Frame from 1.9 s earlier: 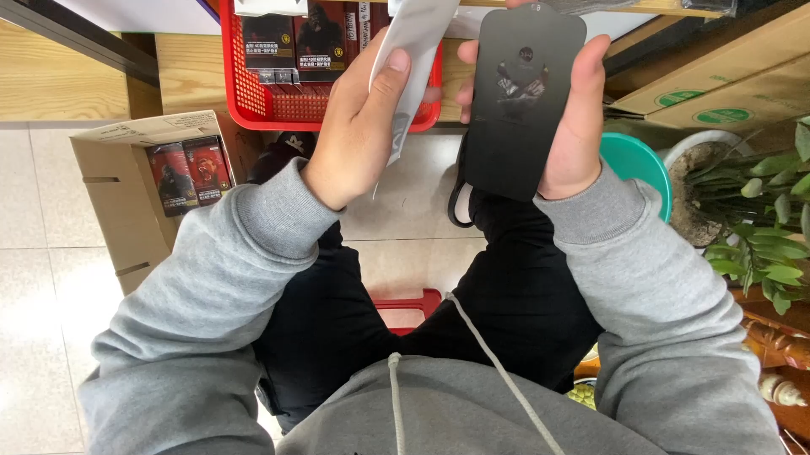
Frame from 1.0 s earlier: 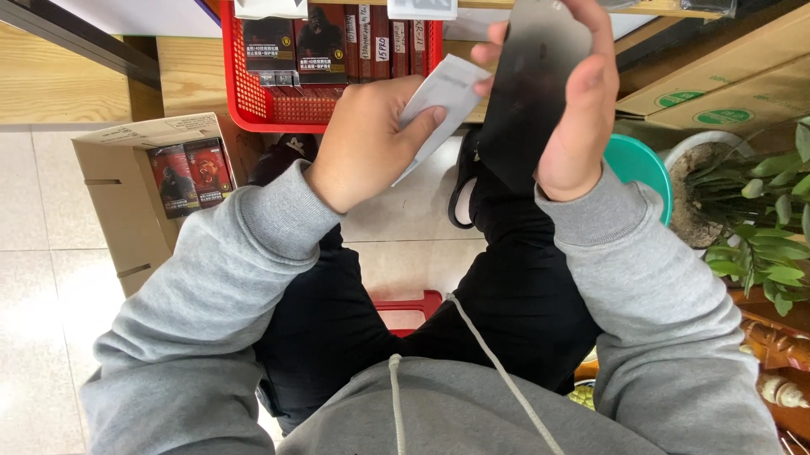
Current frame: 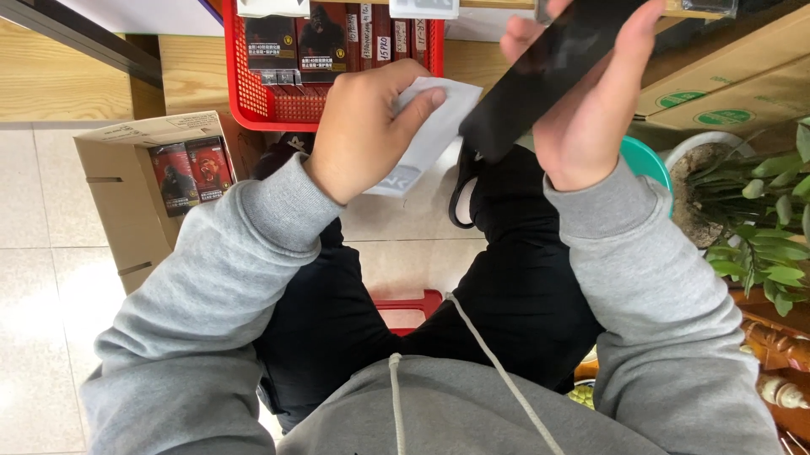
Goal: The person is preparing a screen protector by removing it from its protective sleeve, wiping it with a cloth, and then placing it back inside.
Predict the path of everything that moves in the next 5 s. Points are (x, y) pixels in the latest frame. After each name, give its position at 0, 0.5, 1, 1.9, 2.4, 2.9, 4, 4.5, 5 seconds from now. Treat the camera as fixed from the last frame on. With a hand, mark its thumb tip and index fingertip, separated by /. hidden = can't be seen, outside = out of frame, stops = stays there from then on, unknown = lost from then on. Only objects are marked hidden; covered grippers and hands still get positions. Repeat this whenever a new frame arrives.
white protective sleeve: (427, 135) (427, 135) (437, 118) (427, 109) (433, 123) (442, 108) (449, 109) (444, 115) (424, 89)
black glass screen protector: (551, 70) (544, 56) (529, 57) (519, 62) (511, 70) (498, 75) hidden hidden hidden
left hand: (442, 91)/(425, 97) (442, 93)/(447, 97) (442, 102)/(445, 102) (443, 104)/(448, 102) (457, 117)/(457, 102) (460, 105)/(464, 87) (462, 114)/(465, 88) (464, 113)/(460, 105) (430, 57)/(429, 52)
right hand: (658, 20)/outside (655, 12)/outside (631, 9)/(596, 3) (613, 8)/(599, 7) (573, 19)/(595, 2) (543, 30)/(581, 7) (465, 91)/(495, 31) (461, 89)/(474, 70) (424, 145)/(415, 128)

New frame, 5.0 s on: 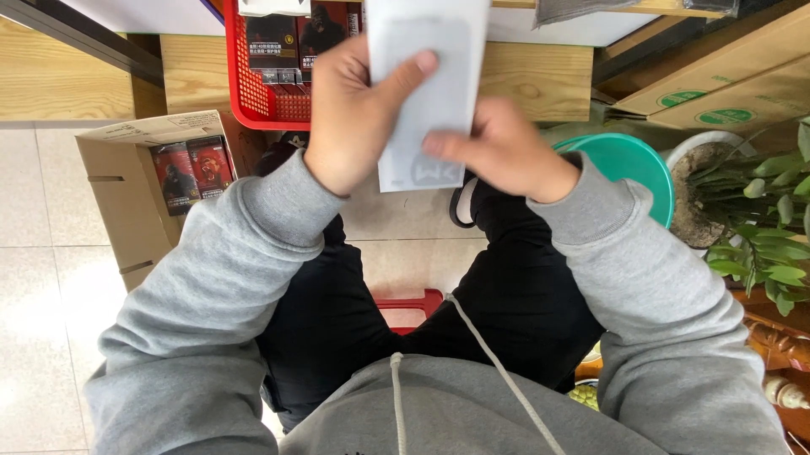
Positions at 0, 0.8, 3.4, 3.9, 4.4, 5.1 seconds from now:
white protective sleeve: (427, 88) (435, 116) hidden hidden outside outside
white protective sleeve: (428, 2) (428, 2) (428, 2) (428, 2) (428, 2) outside
left hand: (433, 57)/(432, 52) (415, 53)/(429, 95) unknown
right hand: (427, 144)/(417, 128) (424, 140)/(407, 111) (411, 182)/(402, 162) (413, 154)/(407, 139) outside outside/(450, 4)

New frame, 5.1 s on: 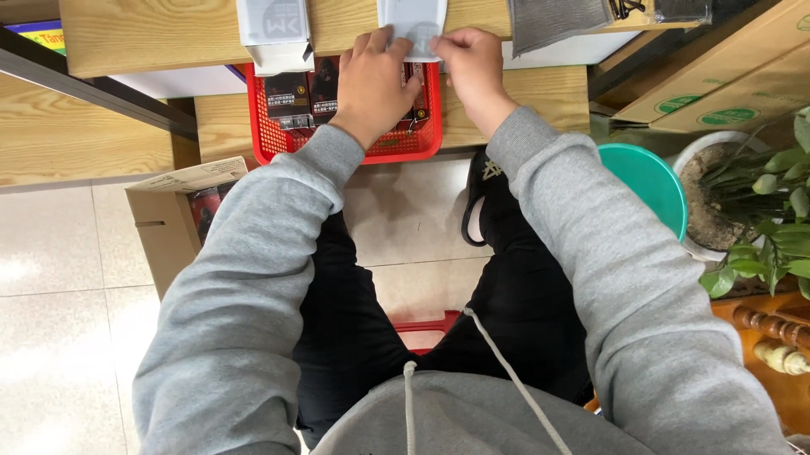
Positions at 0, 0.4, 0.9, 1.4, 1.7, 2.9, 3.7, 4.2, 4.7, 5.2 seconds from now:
white protective sleeve: (411, 23) (421, 24) (375, 90) (409, 114) (404, 92) (453, 171) (460, 205) (473, 233) (456, 213) (433, 197)
black glass screen protector: hidden hidden hidden (409, 31) (380, 20) (475, 91) (483, 109) (529, 83) (484, 127) (443, 185)
left hand: (416, 75)/(408, 41) (383, 29)/(356, 2) (310, 33)/(430, 38) (354, 76)/(448, 90) (349, 75)/(443, 93) (452, 153)/(482, 149) (455, 174)/(508, 192) (469, 215)/(500, 202) (431, 144)/(519, 155) (407, 127)/(485, 148)
right hand: (431, 38)/(434, 45) (452, 46)/(453, 53) (395, 166)/(393, 179) (395, 178)/(393, 144) (394, 158)/(380, 138) (500, 83)/(501, 85) (540, 79)/(449, 59) (591, 1)/(512, 29) (556, 25)/(478, 40) (485, 78)/(420, 99)

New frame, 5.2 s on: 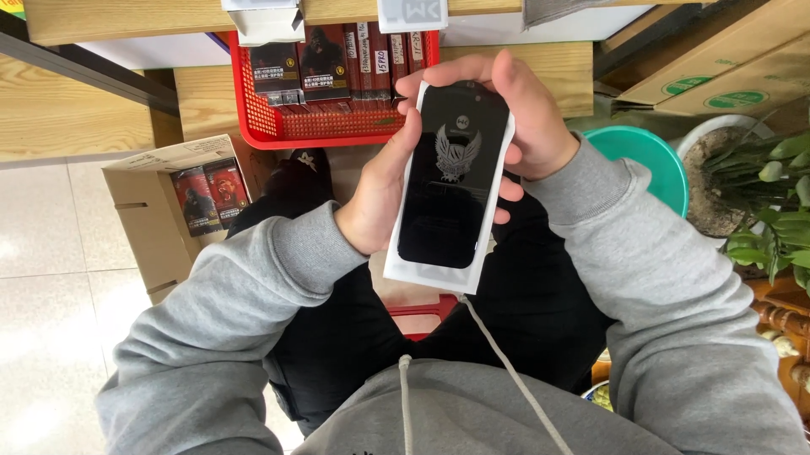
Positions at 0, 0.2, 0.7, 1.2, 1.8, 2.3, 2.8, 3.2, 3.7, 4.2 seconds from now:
white protective sleeve: (447, 192) (449, 182) (439, 166) (441, 164) (407, 141) (390, 133) (363, 124) (359, 119) (389, 136) (412, 153)
black glass screen protector: (452, 174) (449, 168) (439, 161) (442, 162) (410, 137) (393, 129) (372, 114) (368, 111) (395, 133) (414, 154)
left hand: (413, 109)/(497, 134) (408, 109)/(504, 124) (403, 107)/(479, 105) (403, 108)/(479, 98) (364, 84)/(434, 76) (338, 74)/(391, 36) (310, 59)/(399, 48) (306, 57)/(388, 47) (342, 76)/(395, 57) (372, 77)/(443, 64)
right hand: (505, 55)/(428, 78) (518, 46)/(440, 65) (532, 29)/(455, 48) (522, 27)/(452, 49) (459, 130)/(430, 35) (421, 206)/(367, 127) (402, 272)/(342, 210) (405, 274)/(343, 221) (421, 214)/(362, 157) (460, 142)/(414, 58)

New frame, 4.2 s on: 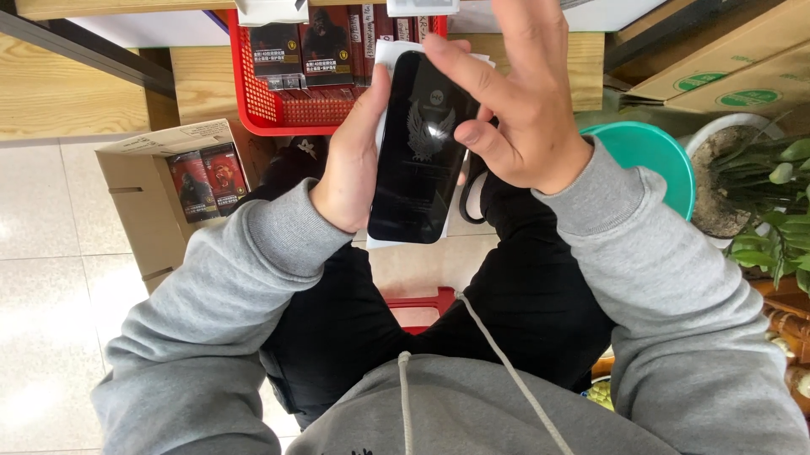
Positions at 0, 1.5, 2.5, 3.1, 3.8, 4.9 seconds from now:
white protective sleeve: (421, 147) (418, 160) (404, 134) (380, 116) (325, 84) (334, 91)
black glass screen protector: (423, 148) (424, 158) (407, 130) (383, 109) (314, 68) (318, 60)
left hand: (382, 64)/(456, 52) (401, 96)/(416, 66) (345, 54)/(444, 61) (319, 37)/(395, 31) outside (226, 4)/(339, 13)
right hand: (473, 136)/(427, 45) (458, 162)/(415, 69) (465, 116)/(447, 8) (457, 161)/(423, 52) (452, 245)/(388, 159) (453, 214)/(405, 123)

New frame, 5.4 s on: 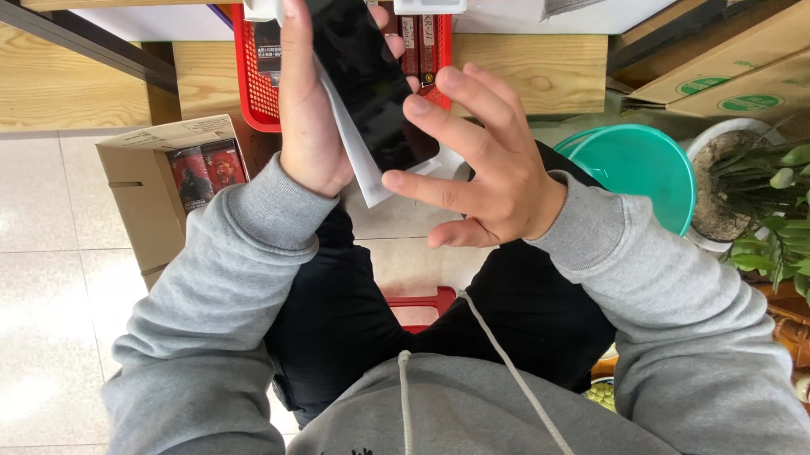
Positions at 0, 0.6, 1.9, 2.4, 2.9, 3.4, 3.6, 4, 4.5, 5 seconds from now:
white protective sleeve: (363, 101) (413, 138) (412, 148) (380, 122) (404, 142) (416, 154) (412, 142) (393, 124) (427, 117) (407, 123)
black glass screen protector: (368, 78) (445, 147) (422, 135) (388, 97) (418, 130) (433, 146) (427, 132) (421, 122) (445, 124) (532, 111)
left hand: (284, 5)/(371, 14) (446, 101)/(447, 22) (390, 67)/(463, 53) (333, 32)/(435, 35) (384, 64)/(436, 46) (418, 84)/(465, 35) (391, 71)/(448, 16) (388, 76)/(426, 13) (454, 108)/(440, 29) (406, 69)/(411, 17)
right hand: (445, 247)/(385, 177) (474, 143)/(432, 69) (471, 136)/(437, 38) (403, 261)/(345, 193) (431, 190)/(382, 102) (471, 132)/(457, 21) (474, 119)/(463, 9) (484, 97)/(470, 8) (470, 78)/(469, 16) (585, 5)/(511, 31)

